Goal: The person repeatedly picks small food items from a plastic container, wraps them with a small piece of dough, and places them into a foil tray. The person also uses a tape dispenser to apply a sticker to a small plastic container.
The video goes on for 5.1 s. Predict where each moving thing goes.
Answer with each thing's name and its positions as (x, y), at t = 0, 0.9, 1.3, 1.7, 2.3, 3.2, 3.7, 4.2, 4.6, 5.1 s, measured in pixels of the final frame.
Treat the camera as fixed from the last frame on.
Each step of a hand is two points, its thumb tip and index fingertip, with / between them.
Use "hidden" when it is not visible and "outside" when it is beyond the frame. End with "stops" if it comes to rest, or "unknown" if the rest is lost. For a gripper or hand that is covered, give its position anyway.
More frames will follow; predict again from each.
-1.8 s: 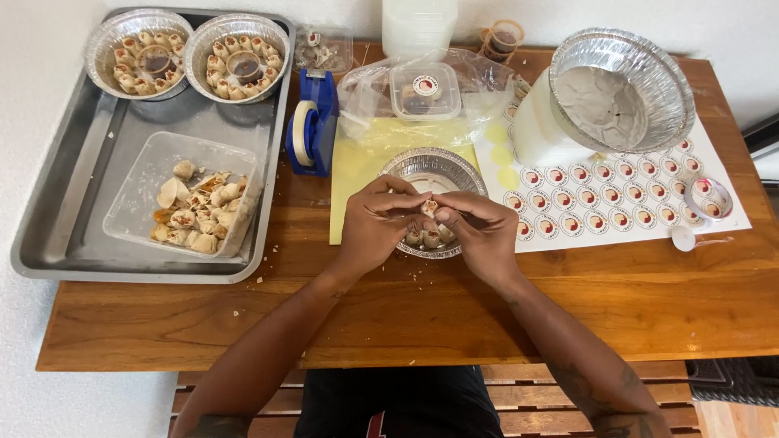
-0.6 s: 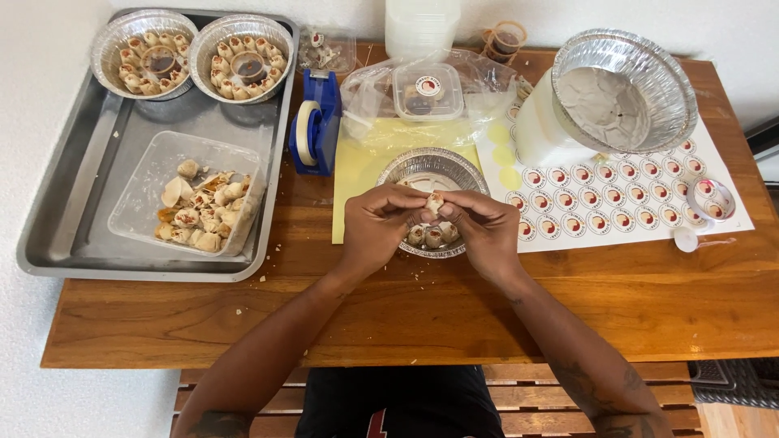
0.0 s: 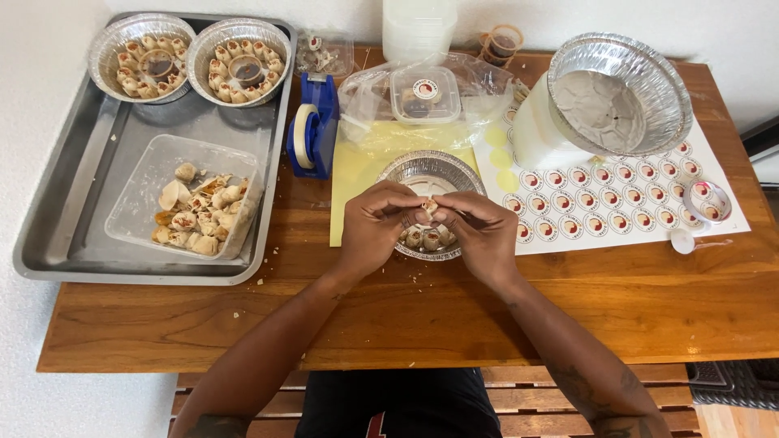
small dumpling with red filling: (428, 208) (427, 204) (425, 209) (429, 207) (431, 201) (413, 186) (414, 182) (410, 182) hidden hidden
left hand: (427, 211)/(422, 197) (429, 213)/(420, 190) (431, 218)/(420, 200) (431, 216)/(418, 184) (363, 164)/(375, 184) (391, 200)/(396, 187) (394, 202)/(397, 187) (378, 175)/(395, 174) (367, 170)/(350, 166) (353, 170)/(345, 169)
right hand: (432, 210)/(434, 196) (436, 209)/(438, 194) (432, 213)/(434, 203) (431, 215)/(431, 192) (429, 209)/(433, 193) (425, 188)/(418, 175) (422, 181)/(414, 172) (428, 181)/(418, 169) (402, 166)/(384, 164) (220, 214)/(209, 219)

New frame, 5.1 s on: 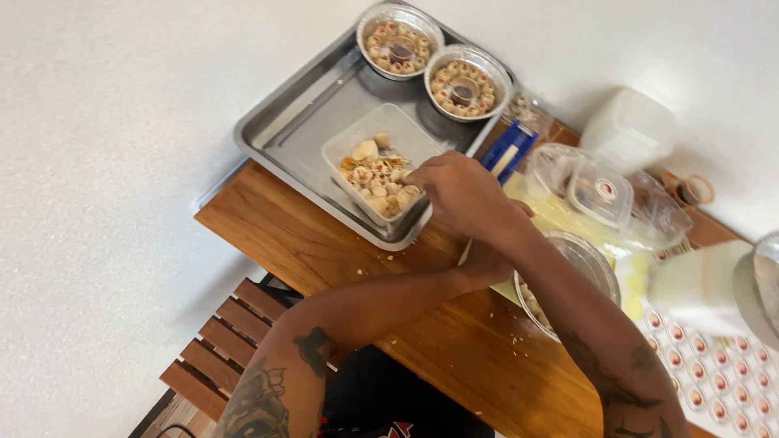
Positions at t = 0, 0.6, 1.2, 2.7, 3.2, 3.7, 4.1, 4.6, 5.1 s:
small dumpling with red filling: hidden (376, 189) (568, 246) (595, 287) stops
left hand: (491, 209)/(487, 205) (526, 232)/(519, 223) (536, 220)/(547, 209) (589, 286)/(599, 277) (594, 288)/(606, 274) (592, 285)/(602, 268) (588, 293)/(594, 279) (586, 291)/(593, 272) (593, 292)/(602, 274)
right hand: (424, 187)/(410, 185) (377, 201)/(365, 189) (556, 262)/(573, 229) (589, 292)/(604, 283) (592, 294)/(614, 282) (600, 291)/(616, 280) (586, 293)/(605, 283) (588, 291)/(604, 282) (595, 292)/(612, 283)

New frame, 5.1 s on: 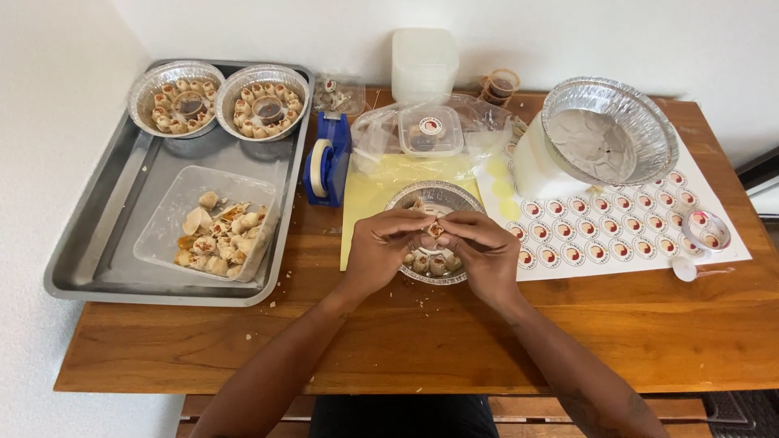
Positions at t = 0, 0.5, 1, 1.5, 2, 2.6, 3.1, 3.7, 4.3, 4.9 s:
small dumpling with red filling: (435, 230) (436, 225) (435, 226) (412, 211) (405, 205) (416, 216) (433, 231) (440, 223) (433, 231) (434, 227)
left hand: (434, 238)/(429, 219) (432, 233)/(428, 214) (436, 238)/(431, 213) (423, 222)/(413, 201) (413, 216)/(401, 194) (429, 228)/(415, 200) (433, 242)/(431, 214) (430, 233)/(426, 220) (430, 236)/(425, 224) (432, 234)/(425, 216)
right hand: (438, 237)/(443, 221) (438, 234)/(444, 218) (439, 233)/(446, 220) (436, 242)/(430, 246) (420, 261)/(425, 256) (422, 260)/(429, 240) (431, 239)/(443, 214) (434, 235)/(446, 209) (435, 237)/(442, 222) (438, 235)/(445, 219)

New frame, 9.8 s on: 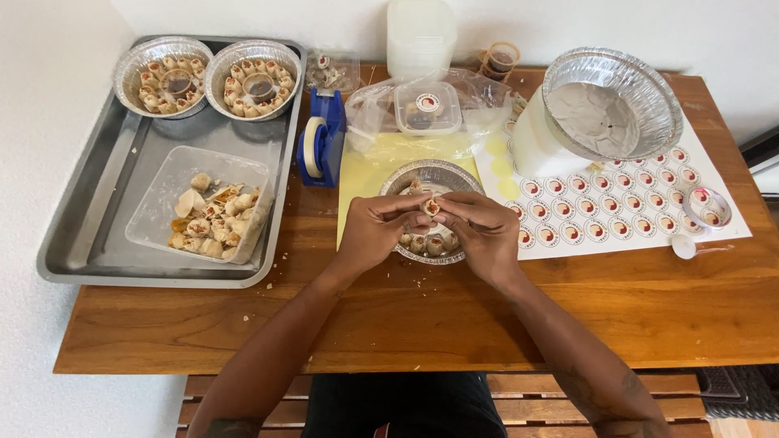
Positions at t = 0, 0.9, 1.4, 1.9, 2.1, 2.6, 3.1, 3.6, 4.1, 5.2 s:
small dumpling with red filling: (430, 207) (432, 208) (408, 184) (427, 202) (431, 210) (454, 199) stops
left hand: (429, 218)/(430, 194) (427, 214)/(429, 192) (411, 194)/(407, 173) (427, 215)/(423, 182) (426, 218)/(431, 195) (452, 249)/(454, 187) (445, 240)/(448, 183) (434, 239)/(452, 198) (434, 237)/(455, 205) (426, 231)/(445, 189)
right hand: (427, 216)/(433, 202) (435, 216)/(441, 192) (439, 210)/(443, 194) (426, 220)/(437, 190) (420, 221)/(433, 195) (441, 208)/(453, 177) (442, 211)/(456, 179) (442, 207)/(453, 184) (453, 204)/(456, 186) (450, 202)/(453, 182)

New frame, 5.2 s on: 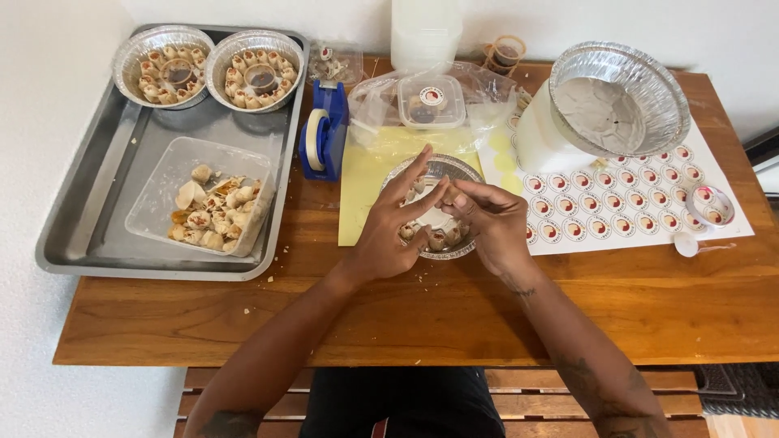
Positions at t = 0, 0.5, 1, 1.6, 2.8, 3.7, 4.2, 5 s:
small dumpling with red filling: (453, 193) (455, 195) (453, 197) (451, 200) (437, 208) (436, 197) (427, 191) (435, 200)
left hand: (430, 226)/(451, 183) (425, 232)/(458, 195) (424, 230)/(457, 189) (422, 229)/(454, 188) (430, 210)/(432, 201) (433, 204)/(437, 182) (428, 199)/(428, 179) (433, 208)/(426, 173)
right hand: (454, 196)/(457, 177) (449, 200)/(457, 177) (446, 201)/(454, 178) (445, 201)/(452, 181) (431, 219)/(439, 199) (434, 212)/(447, 190) (436, 211)/(436, 198) (433, 214)/(440, 186)

